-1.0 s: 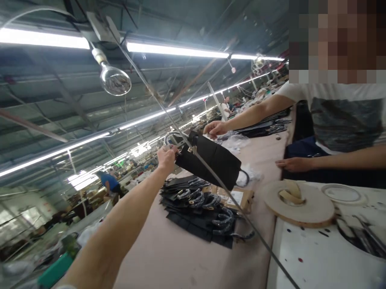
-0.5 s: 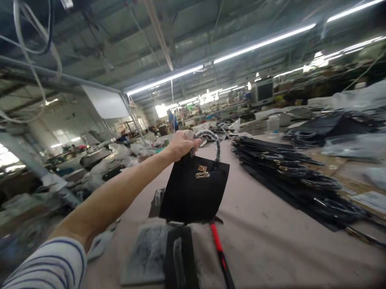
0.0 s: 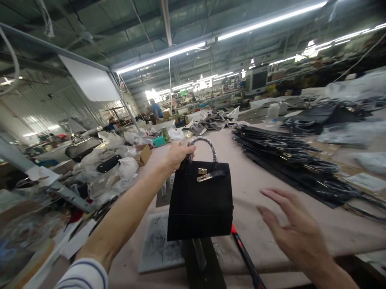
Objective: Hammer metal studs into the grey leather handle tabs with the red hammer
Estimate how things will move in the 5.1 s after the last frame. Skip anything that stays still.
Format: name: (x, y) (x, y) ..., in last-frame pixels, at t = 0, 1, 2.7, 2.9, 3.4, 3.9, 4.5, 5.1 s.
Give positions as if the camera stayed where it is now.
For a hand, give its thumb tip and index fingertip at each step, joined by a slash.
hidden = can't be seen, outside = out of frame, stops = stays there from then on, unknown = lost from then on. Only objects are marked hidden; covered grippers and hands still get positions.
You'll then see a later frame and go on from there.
black leather handbag: (200, 200) (197, 194) hidden outside hidden hidden hidden hidden
small metal stud punch: hidden hidden hidden hidden hidden (168, 228) (182, 220) (172, 216)
grey leather handle panel: (202, 263) (202, 263) (202, 263) (202, 263) (202, 263) (202, 263) (199, 251) (193, 242)

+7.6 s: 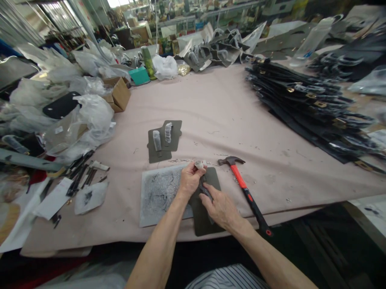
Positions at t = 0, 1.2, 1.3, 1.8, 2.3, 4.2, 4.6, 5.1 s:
red and black claw hammer: (244, 189) (244, 189) (244, 189) (250, 192) (256, 165) (247, 181) stops
small metal stud punch: (198, 165) (200, 166) (201, 167) (202, 170) (203, 172) (169, 173) (188, 198) (133, 228)
grey leather handle panel: (207, 202) (209, 203) (210, 204) (210, 204) (210, 204) (216, 188) (206, 191) hidden
left hand: (208, 168)/(204, 164) (205, 172)/(204, 167) (206, 173)/(205, 168) (205, 175)/(207, 173) (205, 176)/(208, 175) (179, 169)/(178, 169) (199, 208)/(195, 198) unknown
right hand: (203, 194)/(202, 185) (214, 189)/(211, 180) (228, 186)/(228, 177) (241, 185)/(242, 186) (250, 176)/(258, 184) (224, 186)/(220, 173) (211, 190)/(210, 177) (194, 179)/(198, 182)

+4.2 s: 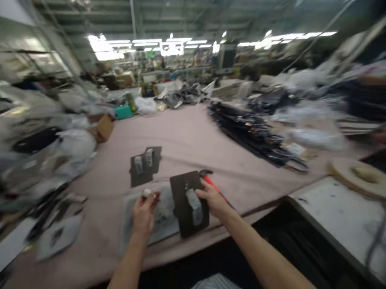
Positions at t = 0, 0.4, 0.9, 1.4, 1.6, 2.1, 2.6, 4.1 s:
small metal stud punch: (147, 193) (164, 212) (108, 257) outside (124, 223) (135, 212) (150, 195) (177, 187)
grey leather handle panel: (189, 203) (181, 207) hidden hidden hidden hidden hidden hidden
grey leather handle panel: (152, 159) (152, 159) (152, 159) (147, 162) (147, 161) (173, 192) (181, 217) (185, 217)
left hand: (155, 189)/(155, 190) (172, 218)/(170, 212) unknown
right hand: (191, 196)/(188, 187) (180, 199)/(182, 191) (169, 196)/(174, 200) (145, 166)/(147, 161) (141, 167)/(141, 163) (167, 183)/(172, 170) (180, 215)/(180, 209) (208, 189)/(213, 194)

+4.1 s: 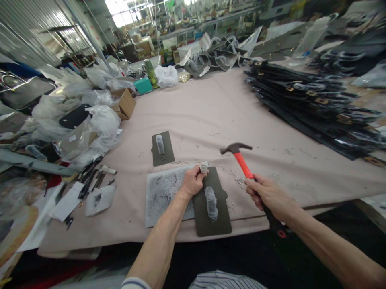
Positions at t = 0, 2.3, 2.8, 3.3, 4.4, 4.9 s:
red and black claw hammer: (251, 180) hidden (241, 181) stops
small metal stud punch: (204, 169) (172, 173) (177, 179) (171, 178) (166, 178) (194, 166)
grey leather handle panel: (212, 201) hidden hidden (176, 176) (211, 203) (210, 201)
left hand: (205, 173)/(208, 172) (179, 175)/(177, 172) (182, 179)/(181, 176) (176, 180)/(176, 177) (171, 177)/(171, 176) (201, 168)/(198, 166)

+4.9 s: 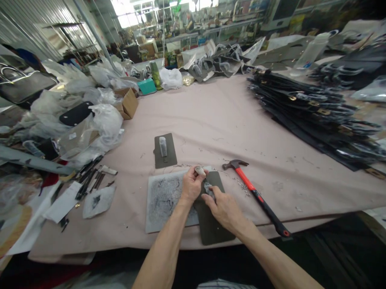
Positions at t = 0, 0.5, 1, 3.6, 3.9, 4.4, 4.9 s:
small metal stud punch: (200, 171) (203, 172) (206, 172) (183, 182) (185, 181) (183, 180) (180, 181)
grey leather handle panel: (165, 150) (165, 150) (165, 150) (165, 150) (165, 150) (177, 143) (212, 206)
left hand: (207, 173)/(203, 171) (207, 173)/(208, 172) (208, 177)/(209, 173) (188, 187)/(187, 184) (187, 187)/(188, 183) (186, 184)/(186, 180) (186, 180)/(185, 178)
right hand: (206, 194)/(208, 190) (251, 190)/(257, 185) (245, 190)/(247, 191) (112, 246)/(114, 237) (163, 151)/(168, 143) (169, 136)/(169, 131) (211, 198)/(211, 189)

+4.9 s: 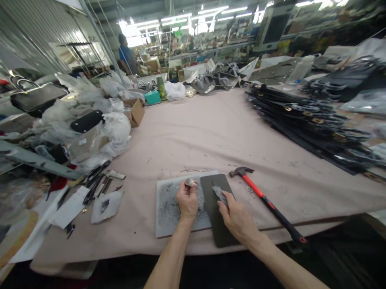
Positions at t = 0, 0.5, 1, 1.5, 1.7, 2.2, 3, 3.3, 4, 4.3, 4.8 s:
red and black claw hammer: (262, 196) (262, 196) (263, 196) (264, 194) (269, 178) (257, 189) (265, 196) (265, 196) (265, 196) (263, 194) (270, 182)
small metal stud punch: (190, 184) (210, 174) (212, 174) (216, 177) (217, 177) (217, 182) (204, 169) (187, 154) (212, 174) (214, 175) (218, 179)
grey leather handle panel: (221, 210) (223, 210) (228, 212) (228, 212) (228, 212) (228, 212) (223, 210) (230, 212) stops
left hand: (195, 183)/(194, 182) (216, 176)/(214, 175) (216, 177)/(216, 176) (218, 181)/(221, 179) (218, 182)/(221, 180) (217, 183)/(221, 182) (211, 170)/(206, 170) (199, 156)/(191, 154) (218, 177)/(215, 175) (219, 179)/(219, 177) (219, 183)/(222, 182)
right hand: (221, 200)/(220, 192) (222, 203)/(222, 198) (266, 200)/(270, 198) (257, 183)/(257, 190) (260, 179)/(264, 188) (257, 186)/(263, 195) (232, 204)/(223, 199) (233, 190)/(233, 188) (233, 194)/(232, 190) (262, 198)/(266, 195) (263, 184)/(264, 194)

